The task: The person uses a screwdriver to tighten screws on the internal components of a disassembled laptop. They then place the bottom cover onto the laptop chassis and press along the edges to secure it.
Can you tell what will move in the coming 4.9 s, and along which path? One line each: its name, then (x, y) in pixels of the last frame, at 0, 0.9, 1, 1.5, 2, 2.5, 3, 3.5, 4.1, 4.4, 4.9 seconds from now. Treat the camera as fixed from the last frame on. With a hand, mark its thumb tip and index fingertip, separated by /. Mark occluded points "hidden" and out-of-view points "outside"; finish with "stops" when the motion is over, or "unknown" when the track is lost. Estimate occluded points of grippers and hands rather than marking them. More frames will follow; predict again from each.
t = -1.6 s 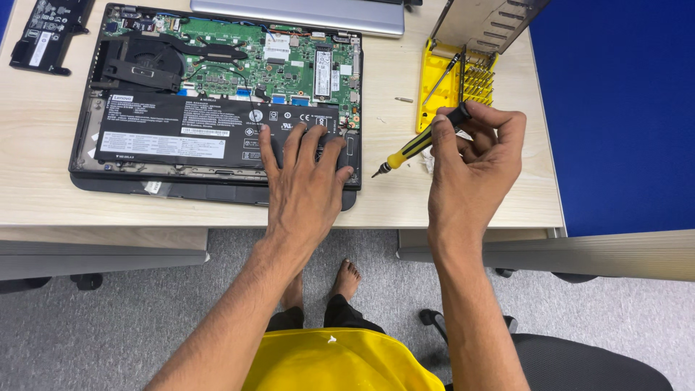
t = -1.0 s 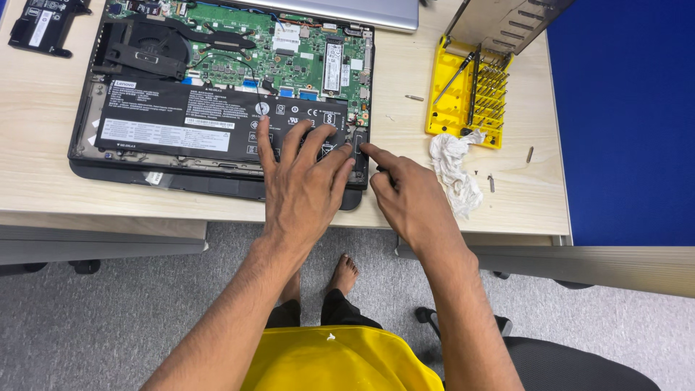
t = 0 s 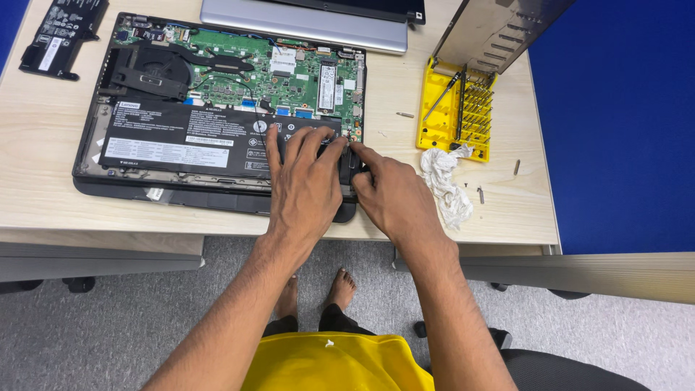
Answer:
yellow and black screwdriver: hidden (394, 172) (412, 163) (428, 182) (475, 159) (501, 166) (481, 183) (454, 201) (501, 228) (519, 221) (479, 159)
left hand: (331, 164)/(337, 141) (331, 169)/(344, 151) (336, 172)/(349, 153) (344, 172)/(352, 161) (405, 178)/(411, 164) (402, 177)/(396, 167) (401, 157)/(395, 153) (401, 159)/(404, 149) (402, 171)/(406, 161) (404, 179)/(407, 168) (394, 167)/(393, 160)
right hand: (362, 176)/(356, 141) (386, 175)/(384, 148) (407, 163)/(408, 139) (418, 163)/(421, 144) (511, 135)/(517, 127) (538, 145)/(544, 136) (491, 141)/(482, 124) (445, 149)/(437, 142) (505, 177)/(498, 168) (531, 178)/(530, 165) (520, 155)/(526, 156)

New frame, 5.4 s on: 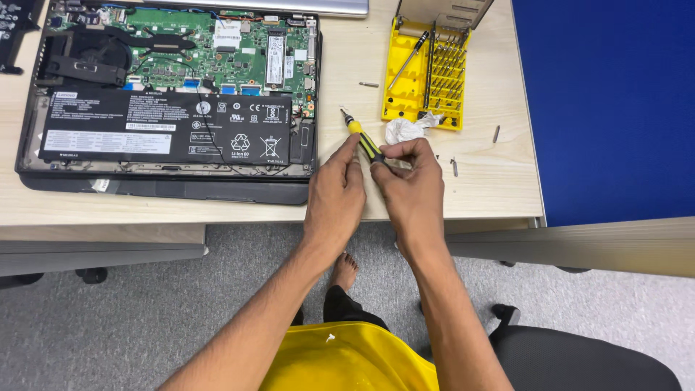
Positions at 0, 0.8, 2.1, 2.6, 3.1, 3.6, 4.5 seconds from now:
yellow and black screwdriver: (369, 147) (363, 160) (372, 165) (373, 160) (374, 156) (375, 153) (334, 146)
left hand: (353, 161)/(352, 135) (352, 198)/(362, 153) (365, 203)/(373, 159) (363, 193)/(371, 148) (364, 182)/(379, 148) (361, 183)/(375, 142) (71, 125)/(88, 128)
right hand: (375, 164)/(388, 153) (384, 160)/(389, 145) (394, 161)/(402, 158) (394, 155)/(400, 151) (420, 103)/(420, 105) (407, 86)/(408, 85) (110, 88)/(116, 60)

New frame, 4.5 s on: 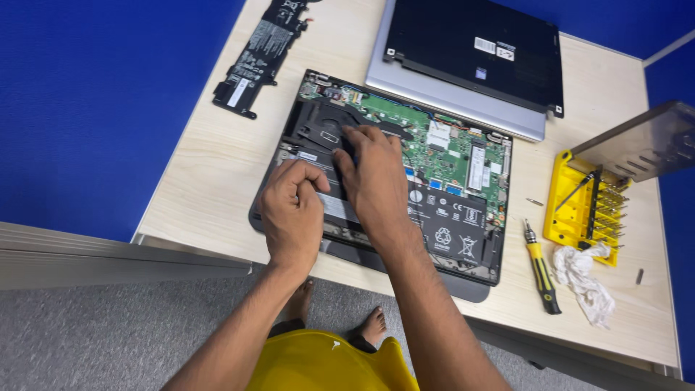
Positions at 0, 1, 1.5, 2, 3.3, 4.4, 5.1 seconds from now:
black laptop speaker module: (329, 137) (288, 181) (258, 190) (256, 178) (256, 181) (258, 179) (264, 179)
left hand: (301, 182)/(318, 189) (260, 202)/(277, 188) (244, 214)/(245, 196) (246, 206)/(248, 192) (249, 193)/(252, 175) (243, 179)/(256, 168) (257, 183)/(262, 165)
right hand: (338, 154)/(346, 129) (283, 191)/(313, 178) (259, 212)/(268, 183) (259, 205)/(270, 180) (255, 186)/(265, 159) (262, 185)/(271, 158) (259, 197)/(274, 165)

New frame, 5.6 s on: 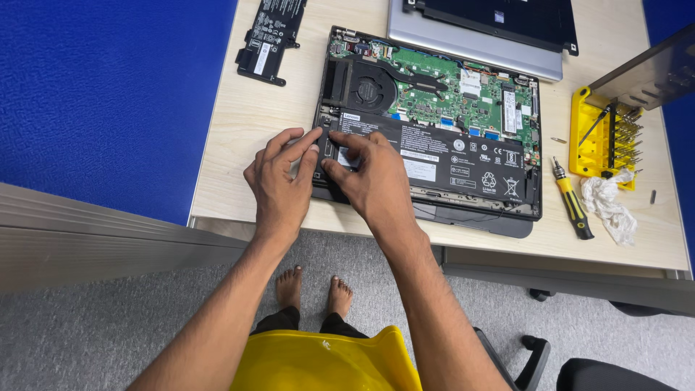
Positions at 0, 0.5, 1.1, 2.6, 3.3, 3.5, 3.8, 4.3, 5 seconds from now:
left hand: (316, 153)/(319, 138) (315, 152)/(319, 136) (313, 155)/(317, 132) (316, 155)/(323, 129) (324, 155)/(319, 126) (325, 156)/(316, 124) (322, 150)/(314, 121) (315, 138)/(317, 116) (319, 147)/(318, 122)
right hand: (324, 164)/(335, 132) (325, 181)/(337, 138) (324, 184)/(332, 138) (327, 183)/(328, 154) (325, 175)/(333, 137) (327, 176)/(336, 137) (325, 172)/(333, 138) (325, 182)/(338, 109) (316, 179)/(336, 112)

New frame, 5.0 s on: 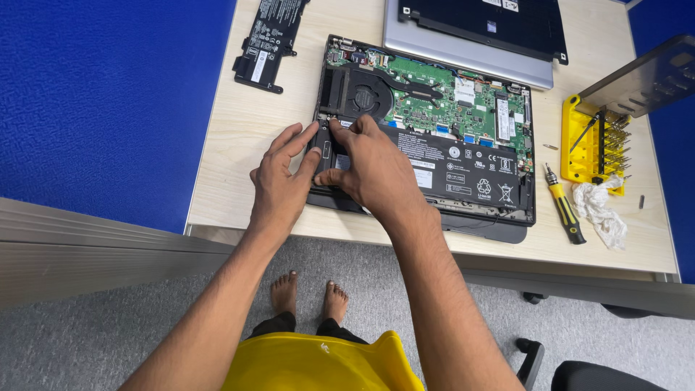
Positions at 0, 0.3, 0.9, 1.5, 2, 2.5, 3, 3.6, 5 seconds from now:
crumpled white tissue: (599, 212) (599, 212) (599, 212) (599, 212) (599, 212) (599, 212) (599, 212) (604, 223) (625, 222)
left hand: (317, 154)/(316, 129) (318, 152)/(316, 125) (321, 153)/(317, 117) (321, 155)/(317, 120) (320, 155)/(315, 122) (325, 152)/(318, 126) (531, 216)/(534, 203) (585, 229)/(613, 222) (597, 222)/(604, 217)
right hand: (315, 186)/(335, 119) (322, 179)/(338, 124) (327, 164)/(332, 124) (330, 171)/(336, 141) (328, 174)/(331, 152) (383, 182)/(385, 170) (570, 226)/(570, 226) (613, 243)/(625, 235) (581, 238)/(598, 226)

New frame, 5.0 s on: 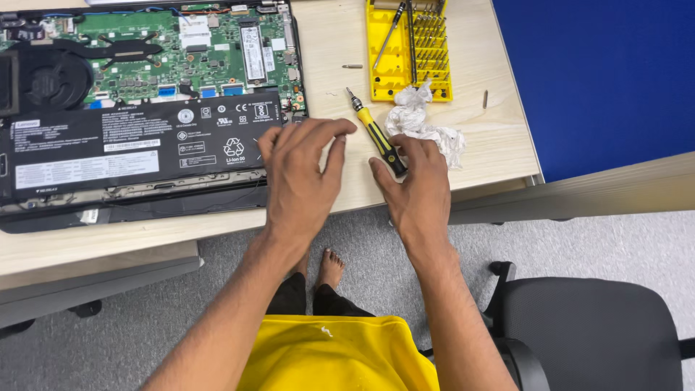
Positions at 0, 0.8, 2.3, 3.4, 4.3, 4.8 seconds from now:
yellow and black screwdriver: (376, 134) (438, 105) (500, 141) (510, 133) (507, 140) (512, 146)
crumpled white tissue: (421, 128) (421, 128) (421, 128) (286, 31) (369, 107) (478, 112)
left hand: (342, 142)/(349, 133) (367, 196)/(375, 187) (403, 167)/(394, 129) (271, 39)/(263, 56) (356, 95)/(373, 107) (476, 122)/(455, 80)
right hand: (375, 162)/(394, 142) (457, 142)/(446, 129) (512, 182)/(512, 168) (526, 174)/(523, 159) (521, 180)/(518, 166) (523, 185)/(519, 171)

